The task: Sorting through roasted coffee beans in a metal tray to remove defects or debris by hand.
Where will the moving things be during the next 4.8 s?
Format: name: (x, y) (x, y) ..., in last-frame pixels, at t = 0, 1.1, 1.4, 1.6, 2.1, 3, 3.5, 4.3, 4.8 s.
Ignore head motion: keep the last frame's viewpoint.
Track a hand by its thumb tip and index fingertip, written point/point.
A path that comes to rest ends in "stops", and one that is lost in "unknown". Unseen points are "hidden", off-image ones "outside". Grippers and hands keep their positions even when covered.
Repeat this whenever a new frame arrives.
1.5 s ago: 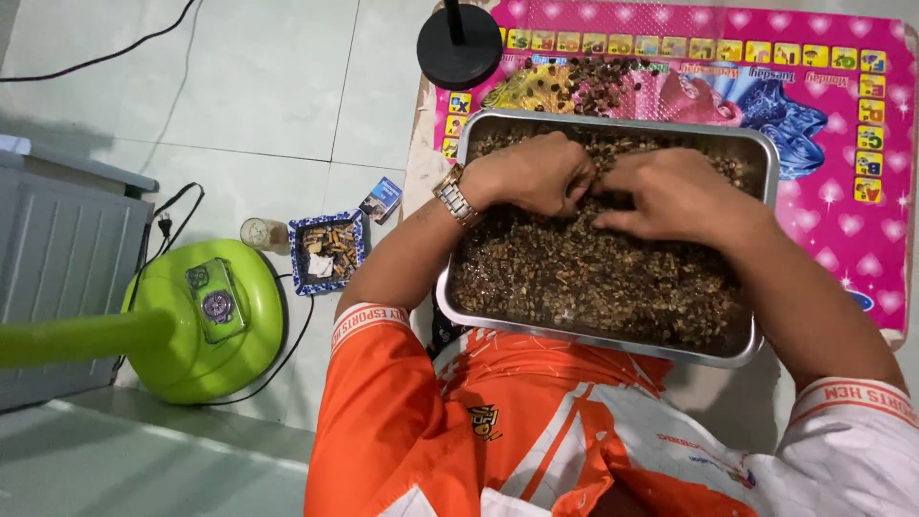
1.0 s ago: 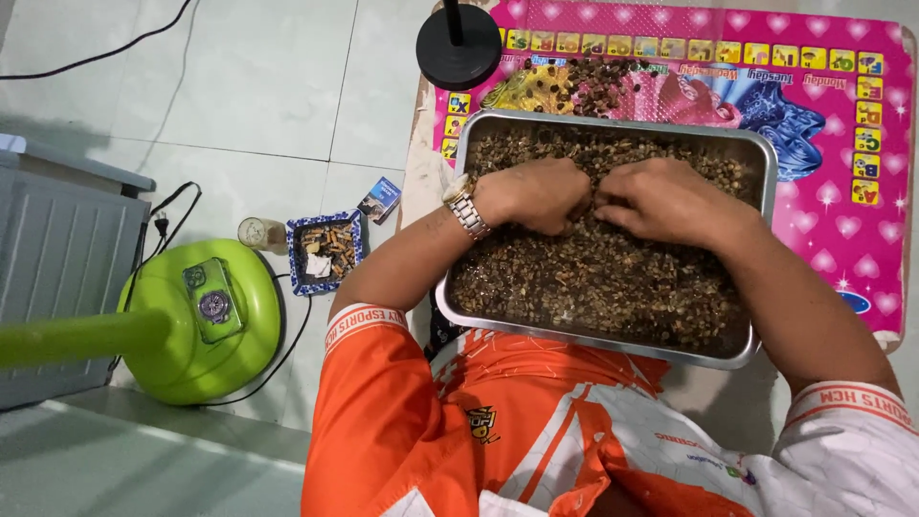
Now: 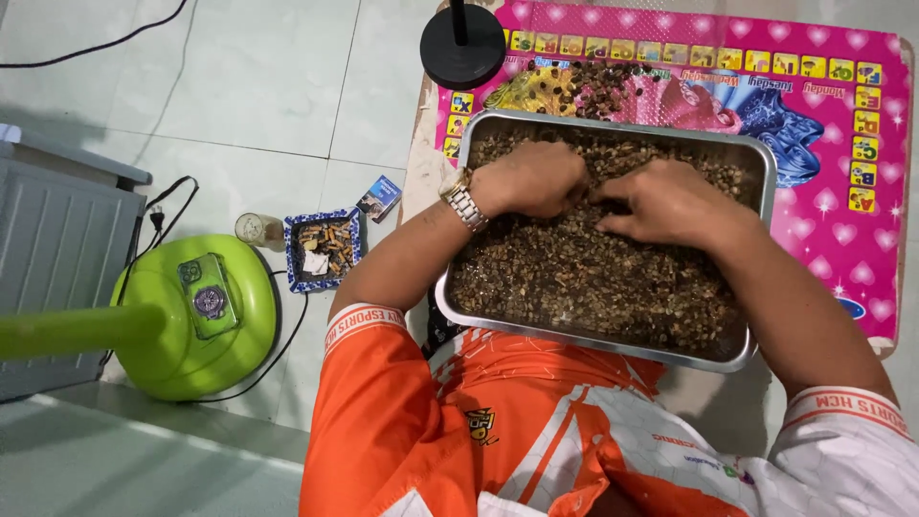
left hand: (562, 204)/(561, 204) (584, 211)/(586, 200) (567, 205)/(567, 208) (572, 214)/(569, 212) (587, 178)/(584, 192) (571, 238)/(562, 225) (574, 285)/(577, 276) (479, 185)/(452, 192) (572, 232)/(556, 197)
right hand: (610, 221)/(606, 203) (629, 183)/(621, 197) (610, 200)/(607, 191) (617, 213)/(607, 198) (627, 177)/(630, 190) (621, 196)/(632, 212) (613, 212)/(621, 220) (696, 160)/(704, 130) (624, 214)/(631, 190)

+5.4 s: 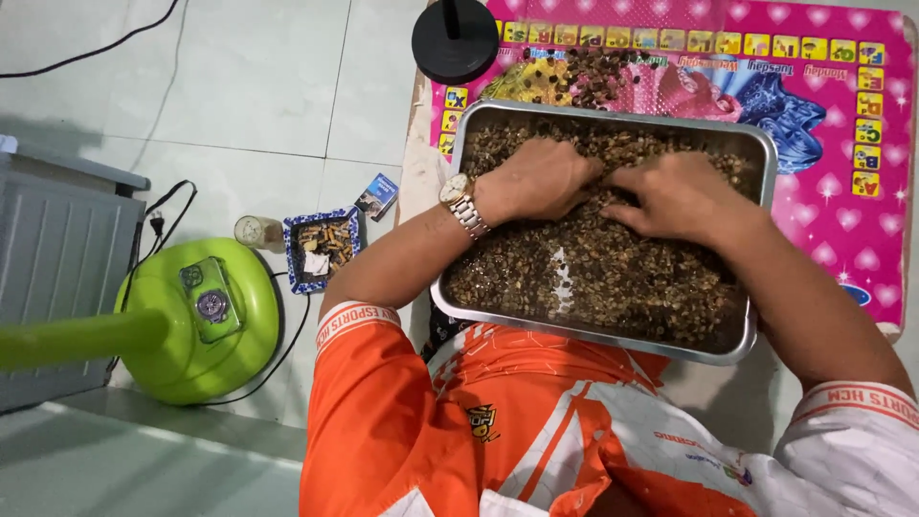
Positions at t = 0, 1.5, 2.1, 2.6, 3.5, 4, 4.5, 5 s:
left hand: (584, 194)/(578, 180) (570, 178)/(573, 192) (569, 220)/(563, 219) (567, 227)/(571, 217) (575, 203)/(568, 198) (576, 204)/(564, 203) (588, 186)/(565, 191) (555, 214)/(552, 207)
right hand: (615, 211)/(620, 194) (636, 190)/(627, 193) (604, 233)/(601, 219) (643, 171)/(646, 192) (607, 223)/(612, 216) (646, 168)/(636, 191) (609, 212)/(604, 206) (606, 232)/(607, 214)

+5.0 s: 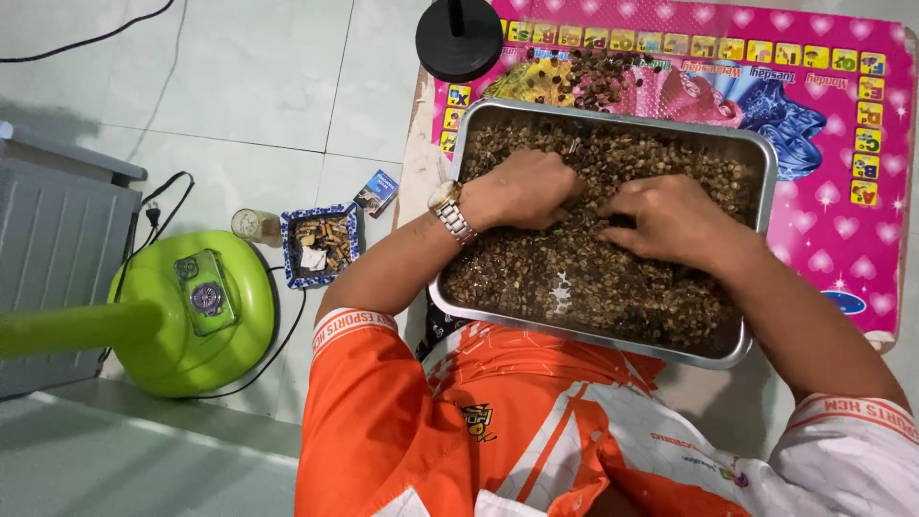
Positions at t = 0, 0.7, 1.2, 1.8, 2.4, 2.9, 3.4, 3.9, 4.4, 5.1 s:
left hand: (558, 214)/(554, 208) (572, 241)/(567, 227) (568, 226)/(561, 222) (580, 214)/(583, 203) (593, 160)/(571, 180) (569, 227)/(564, 216) (566, 214)/(561, 212) (587, 193)/(570, 197) (570, 212)/(565, 208) (578, 229)/(569, 224)
right hand: (608, 234)/(609, 216) (609, 244)/(612, 229) (608, 241)/(609, 228) (618, 209)/(617, 209) (603, 237)/(609, 226) (610, 221)/(610, 214) (602, 231)/(607, 223) (643, 216)/(637, 216) (615, 220)/(602, 201) (618, 249)/(611, 234)

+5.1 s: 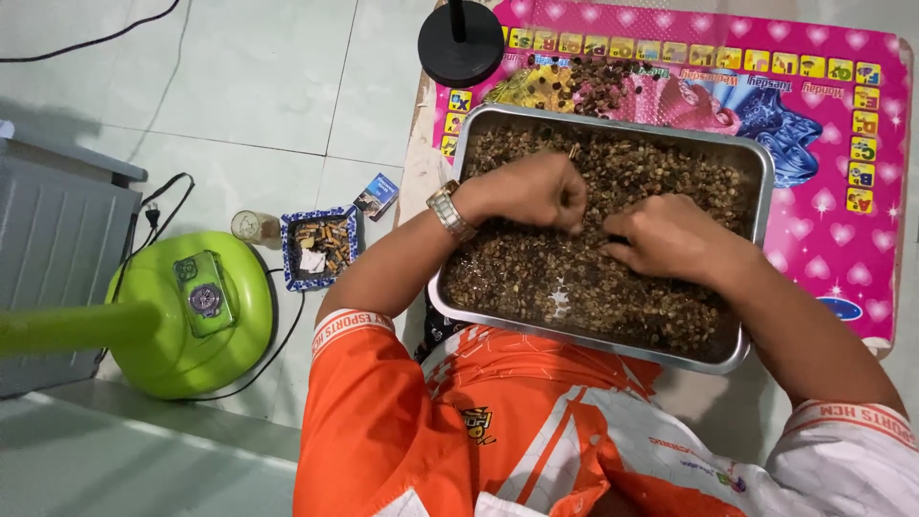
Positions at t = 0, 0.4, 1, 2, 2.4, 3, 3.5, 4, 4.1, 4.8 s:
left hand: (576, 232)/(566, 226) (559, 234)/(555, 228) (574, 215)/(568, 220) (564, 203)/(559, 201) (563, 214)/(557, 214) (566, 235)/(561, 225) (573, 246)/(562, 232) (581, 213)/(572, 217) (587, 200)/(574, 203) (568, 222)/(560, 218)
right hand: (615, 252)/(609, 237) (612, 248)/(602, 225) (614, 242)/(613, 224) (600, 250)/(596, 233) (607, 247)/(601, 234) (612, 233)/(615, 231) (655, 176)/(639, 202) (608, 238)/(608, 233) (611, 236)/(616, 227) (618, 232)/(619, 229)

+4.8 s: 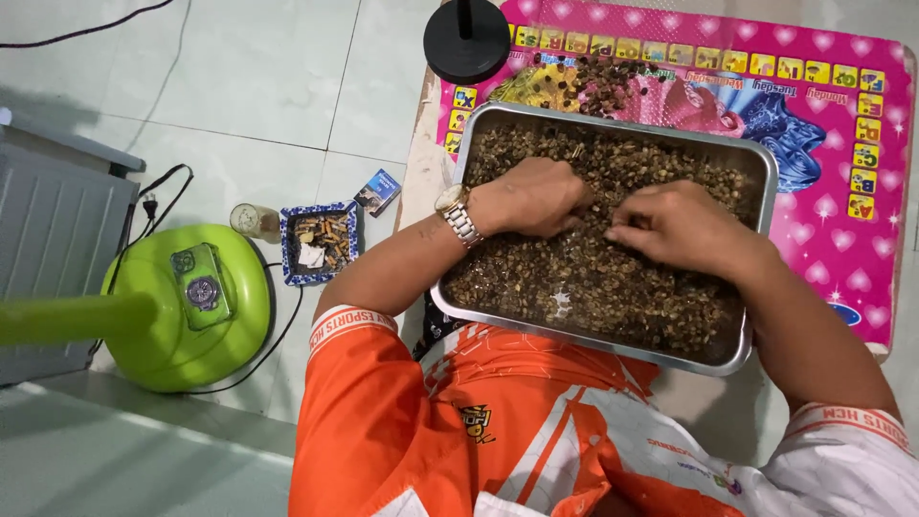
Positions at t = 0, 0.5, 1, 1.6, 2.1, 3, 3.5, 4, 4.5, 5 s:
left hand: (570, 223)/(562, 219) (578, 236)/(572, 221) (579, 214)/(572, 215) (584, 224)/(561, 218) (585, 230)/(561, 222) (585, 234)/(560, 222) (585, 237)/(557, 223) stops
right hand: (620, 234)/(621, 230) (643, 180)/(662, 214) (622, 216)/(616, 219) (612, 242)/(609, 232) (613, 257)/(610, 244) (614, 242)/(613, 242) (625, 236)/(626, 247) (611, 216)/(649, 244) (605, 216)/(651, 242) (602, 225)/(649, 246)

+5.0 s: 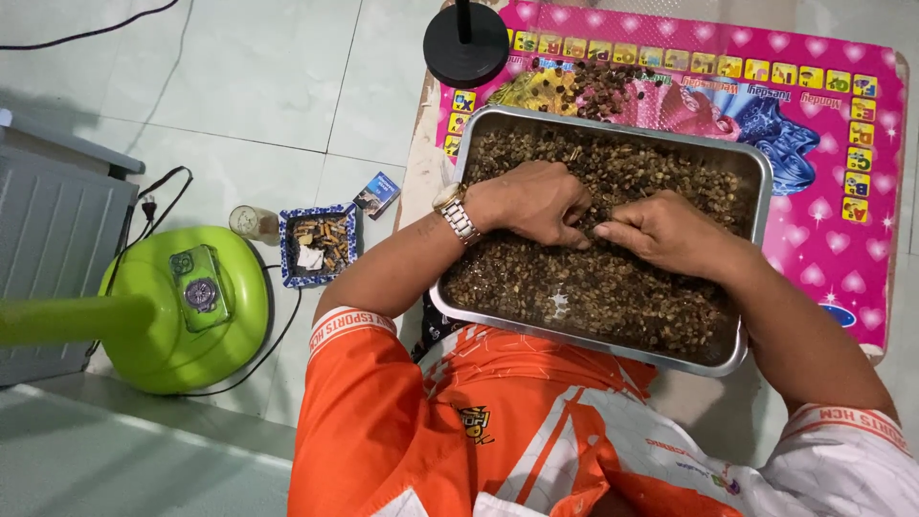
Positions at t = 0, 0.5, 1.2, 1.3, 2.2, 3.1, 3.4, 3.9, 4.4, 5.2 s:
left hand: (582, 243)/(555, 226) (572, 241)/(565, 229) (572, 222)/(567, 218) (571, 222)/(565, 218) (567, 216)/(565, 214) (567, 245)/(559, 237) (566, 253)/(560, 246) (574, 228)/(568, 229) (575, 222)/(568, 229) (564, 235)/(560, 233)
right hand: (600, 226)/(648, 248) (605, 215)/(642, 237) (619, 208)/(602, 203) (617, 211)/(603, 203) (615, 219)/(600, 209) (612, 223)/(611, 220) (651, 192)/(643, 199) (609, 240)/(603, 234) (609, 251)/(608, 244) (608, 252)/(605, 244)

